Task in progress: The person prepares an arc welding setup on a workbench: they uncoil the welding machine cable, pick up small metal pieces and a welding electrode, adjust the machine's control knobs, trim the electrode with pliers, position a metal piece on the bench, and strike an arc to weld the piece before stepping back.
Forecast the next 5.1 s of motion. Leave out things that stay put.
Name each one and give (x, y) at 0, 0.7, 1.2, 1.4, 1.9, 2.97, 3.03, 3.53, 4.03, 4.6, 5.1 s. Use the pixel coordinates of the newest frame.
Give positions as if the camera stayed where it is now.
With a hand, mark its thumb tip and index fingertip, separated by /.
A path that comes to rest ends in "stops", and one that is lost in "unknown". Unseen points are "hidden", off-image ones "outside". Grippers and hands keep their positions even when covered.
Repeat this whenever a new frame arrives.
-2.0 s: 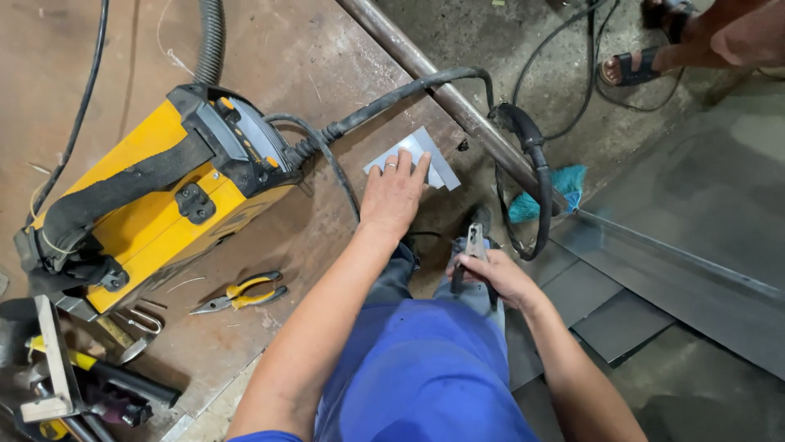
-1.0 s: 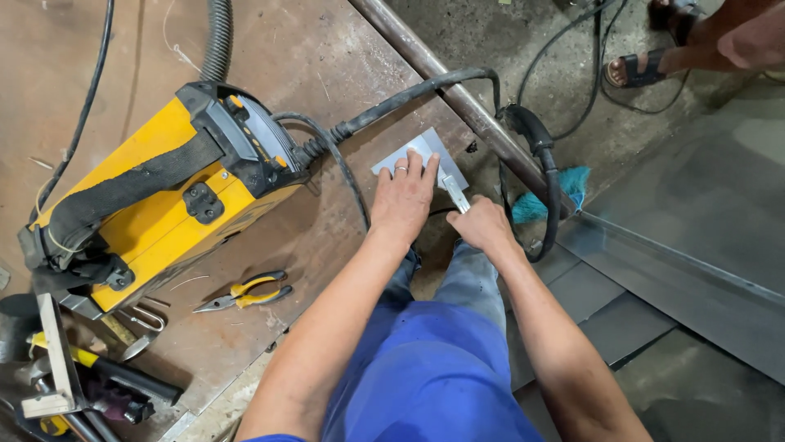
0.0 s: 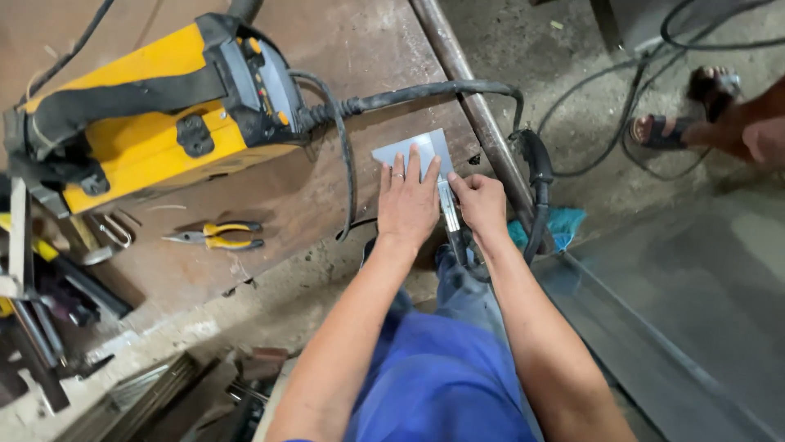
black welding torch: (535, 155) (535, 155) (535, 155) (545, 148) (568, 133) (490, 204) (487, 202) (482, 198) (479, 198) (501, 195) (510, 210)
left hand: (435, 191)/(437, 159) (454, 176)/(444, 155) (449, 176)/(440, 156) (440, 171)/(431, 152) (443, 168)/(435, 148) (440, 176)/(431, 159) (440, 175)/(431, 159) (441, 174)/(432, 160) (437, 170)/(421, 154) (439, 173)/(430, 158) (430, 168)/(424, 160)
right hand: (450, 175)/(456, 196) (469, 160)/(481, 155) (433, 139)/(467, 131) (480, 109)/(512, 104) (568, 129)/(560, 131) (511, 224)/(512, 238) (508, 223)/(509, 237) (499, 220)/(504, 228) (498, 220)/(501, 226) (520, 221)/(511, 216) (525, 231)/(523, 238)

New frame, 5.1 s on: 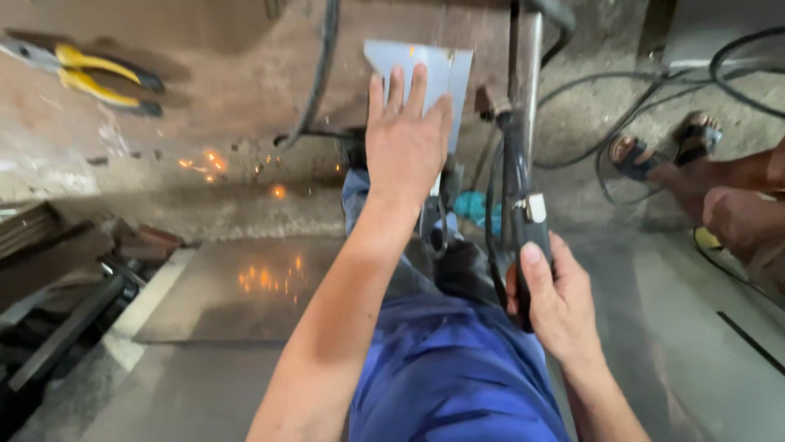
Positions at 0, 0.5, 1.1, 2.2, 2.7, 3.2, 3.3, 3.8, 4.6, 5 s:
black welding torch: (527, 215) (520, 207) (511, 206) (507, 208) (515, 227) (438, 235) (434, 231) (436, 202) (445, 182) (434, 192)
left hand: (447, 113)/(443, 98) (424, 88)/(418, 81) (426, 111)/(420, 76) (405, 96)/(408, 65) (419, 100)/(413, 69) (421, 99)/(422, 67) (427, 86)/(431, 59) (457, 132)/(444, 70) (469, 148)/(468, 55) (455, 146)/(458, 51)
right hand: (530, 245)/(514, 246) (525, 245)/(512, 247) (517, 241)/(502, 235) (510, 246)/(506, 231) (517, 259)/(510, 237) (434, 262)/(424, 249) (423, 256)/(407, 258) (434, 223)/(408, 220) (443, 191)/(420, 193) (428, 189)/(417, 190)

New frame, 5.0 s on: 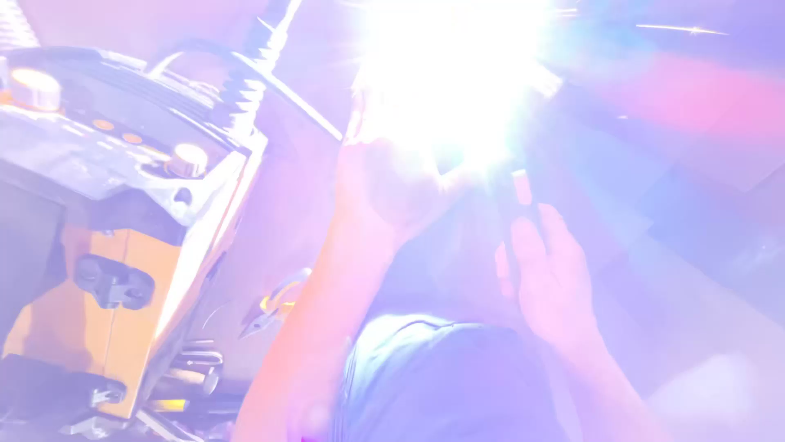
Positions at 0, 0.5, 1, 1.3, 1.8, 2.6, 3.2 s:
black welding torch: (520, 194) (578, 241) (595, 315) (613, 316) (728, 63) (564, 21) (537, 65)
left hand: (501, 161)/(400, 74) (499, 162)/(423, 88) (412, 175)/(399, 142) (430, 173)/(405, 151) (437, 170)/(409, 136) (439, 182)/(408, 153) (390, 363)/(374, 378)
right hand: (522, 222)/(504, 216) (599, 288)/(563, 251) (622, 368)/(585, 350) (637, 363)/(604, 348) (741, 65)/(713, 80) outside (646, 200)/(643, 199)

